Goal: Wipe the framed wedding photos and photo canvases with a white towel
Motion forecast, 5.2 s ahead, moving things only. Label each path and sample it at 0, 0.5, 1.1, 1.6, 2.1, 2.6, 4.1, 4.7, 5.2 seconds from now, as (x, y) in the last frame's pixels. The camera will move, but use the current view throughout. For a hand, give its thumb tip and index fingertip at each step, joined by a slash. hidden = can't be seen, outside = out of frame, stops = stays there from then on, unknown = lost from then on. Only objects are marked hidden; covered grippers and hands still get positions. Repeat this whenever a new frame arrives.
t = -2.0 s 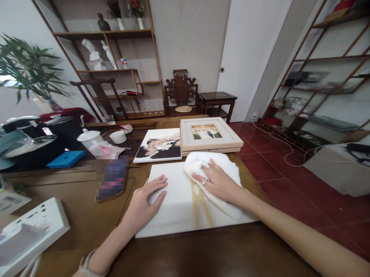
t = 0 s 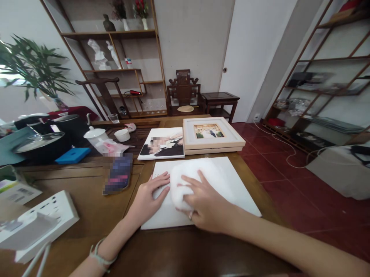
white towel: (199, 185) (204, 189) (191, 217) (189, 174) (195, 167) (226, 169) (240, 200) (222, 166) (235, 203)
left hand: (169, 188)/(173, 182) (168, 185)/(172, 179) (158, 179)/(166, 173) (168, 187)/(172, 178) stops
right hand: (183, 210)/(181, 207) (185, 203)/(186, 203) (184, 272)/(178, 256) (175, 175)/(178, 177) (183, 162)/(184, 163) (216, 180)/(216, 181) (245, 231)/(244, 235) (212, 171)/(216, 173) (240, 237)/(241, 243)

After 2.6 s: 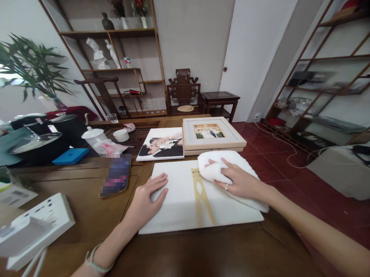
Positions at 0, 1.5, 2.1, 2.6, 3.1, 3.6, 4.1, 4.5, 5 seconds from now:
white towel: (227, 171) (241, 203) (223, 167) (236, 206) (211, 169) (218, 219) (203, 169) (211, 217) (198, 171)
right hand: (216, 182)/(217, 183) (248, 236)/(246, 240) (212, 172)/(216, 175) (242, 242)/(244, 249) (197, 175)/(200, 178) (213, 263)/(209, 274) (191, 181)/(187, 179) (196, 261)/(194, 255) (185, 184)/(180, 181)

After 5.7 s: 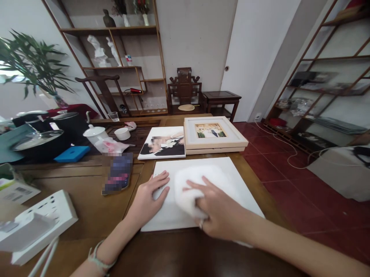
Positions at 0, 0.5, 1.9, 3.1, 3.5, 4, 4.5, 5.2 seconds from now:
white towel: (203, 191) (189, 195) (228, 165) (229, 179) (228, 174) (232, 185) (233, 192) (212, 176)
left hand: (169, 188)/(172, 180) (158, 182)/(164, 167) (170, 189)/(176, 182) stops
right hand: (196, 220)/(191, 213) (175, 241)/(171, 230) (230, 175)/(229, 180) (222, 204)/(227, 207) (221, 194)/(226, 200) (222, 209)/(229, 215) (225, 220)/(220, 223) (198, 200)/(194, 199)

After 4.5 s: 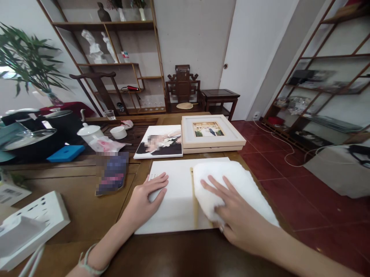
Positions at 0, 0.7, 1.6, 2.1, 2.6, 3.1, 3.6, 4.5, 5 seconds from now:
white towel: (230, 192) (209, 176) (202, 185) (199, 181) (203, 222) (192, 174) (195, 220) (212, 164) (231, 176)
left hand: (166, 190)/(171, 183) (166, 190)/(171, 183) (165, 190)/(172, 184) (166, 190)/(173, 184) (164, 191)/(173, 184) (159, 186)/(164, 168) (162, 185)/(169, 179) (166, 190)/(170, 181) (167, 190)/(171, 180)
right hand: (221, 221)/(217, 223) (194, 201)/(191, 199) (179, 220)/(180, 216) (185, 201)/(184, 199) (177, 264)/(179, 252) (174, 199)/(173, 189) (189, 258)/(182, 254) (214, 175)/(206, 174) (223, 198)/(231, 201)

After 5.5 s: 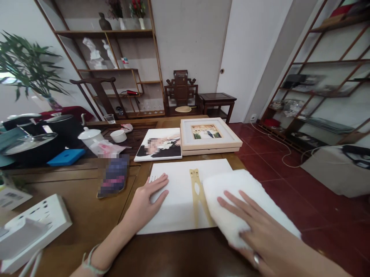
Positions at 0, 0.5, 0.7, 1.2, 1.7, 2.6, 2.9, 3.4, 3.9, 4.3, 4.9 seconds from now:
white towel: (243, 206) (222, 171) (223, 173) (230, 189) (235, 197) (232, 208) (217, 187) (209, 196) (196, 173) (198, 216) (189, 175)
left hand: (168, 191)/(171, 180) (169, 192)/(171, 182) (169, 192)/(169, 179) (168, 190)/(169, 178) (167, 189)/(169, 178) (167, 189)/(168, 178) (167, 189)/(168, 178) (167, 190)/(169, 178) (167, 188)/(169, 178) (163, 187)/(169, 178) (158, 183)/(163, 169)
right hand: (236, 245)/(243, 248) (209, 188)/(213, 188) (215, 196)/(219, 198) (226, 215)/(232, 219) (234, 234)/(236, 238) (229, 246)/(233, 248) (209, 209)/(208, 209) (197, 235)/(195, 231) (181, 190)/(181, 188) (179, 258)/(172, 241) (173, 198)/(171, 193)

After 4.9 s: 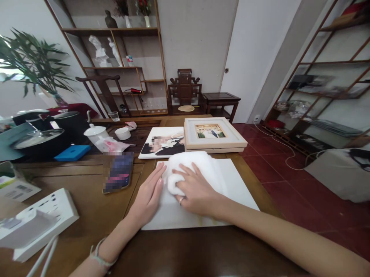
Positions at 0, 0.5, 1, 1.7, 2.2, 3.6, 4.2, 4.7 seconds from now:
white towel: (193, 174) (200, 198) (181, 170) (228, 169) (247, 216) (209, 182) (225, 175) (190, 171)
left hand: (163, 181)/(167, 167) (169, 185)/(174, 178) (169, 185)/(177, 179) (169, 186)/(174, 180) (166, 184)/(164, 173) (170, 191)/(158, 174) (172, 196)/(157, 176) (154, 175)/(143, 161)
right hand: (177, 196)/(175, 191) (202, 234)/(199, 231) (167, 170)/(167, 172) (222, 185)/(221, 187) (265, 258)/(254, 261) (219, 206)/(207, 204) (215, 193)/(208, 190) (174, 199)/(168, 189)

